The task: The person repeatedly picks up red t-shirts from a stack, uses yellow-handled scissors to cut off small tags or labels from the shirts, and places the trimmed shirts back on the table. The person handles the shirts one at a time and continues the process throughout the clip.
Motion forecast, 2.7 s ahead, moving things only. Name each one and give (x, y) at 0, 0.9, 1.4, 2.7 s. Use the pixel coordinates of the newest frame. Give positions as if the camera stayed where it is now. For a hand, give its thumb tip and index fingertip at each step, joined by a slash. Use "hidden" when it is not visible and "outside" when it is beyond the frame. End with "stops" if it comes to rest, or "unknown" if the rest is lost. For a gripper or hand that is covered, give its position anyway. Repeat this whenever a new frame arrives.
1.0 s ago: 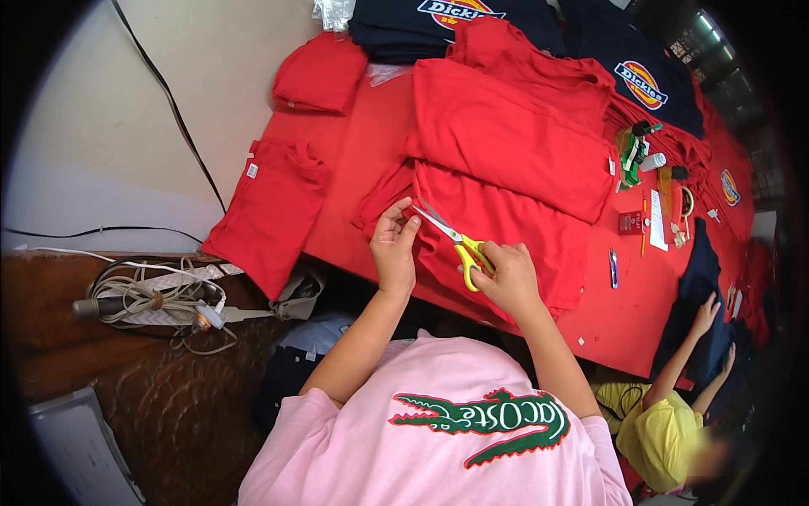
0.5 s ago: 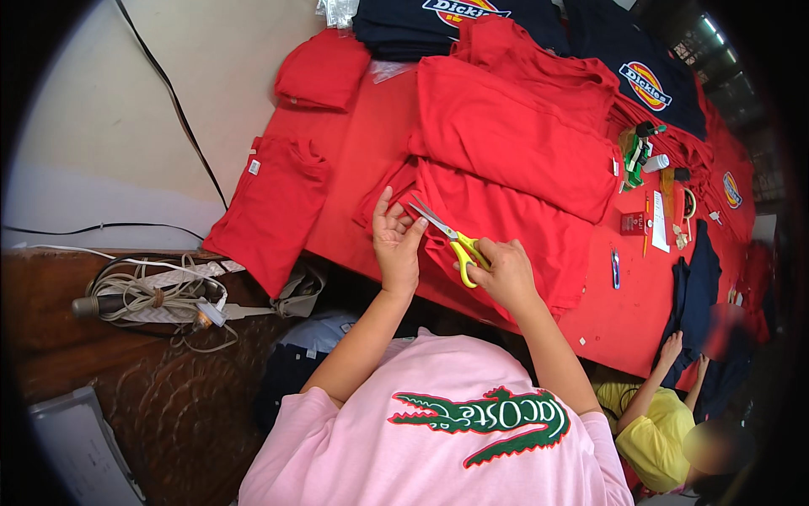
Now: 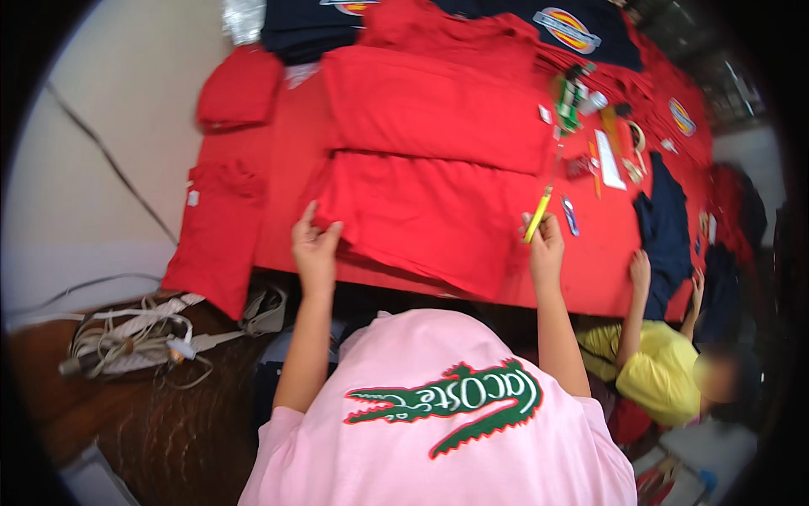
yellow-handled scissors: (544, 201) (555, 254) (519, 255) (565, 226)
red t-shirt: (423, 218) (444, 222) (442, 217) (414, 296)
left hand: (336, 223)/(316, 205) (281, 236)/(290, 237) (298, 225)/(299, 232) (547, 471)/(618, 415)
right hand: (521, 218)/(525, 223) (533, 268)/(544, 266) (516, 282)/(520, 276) (553, 234)/(555, 220)

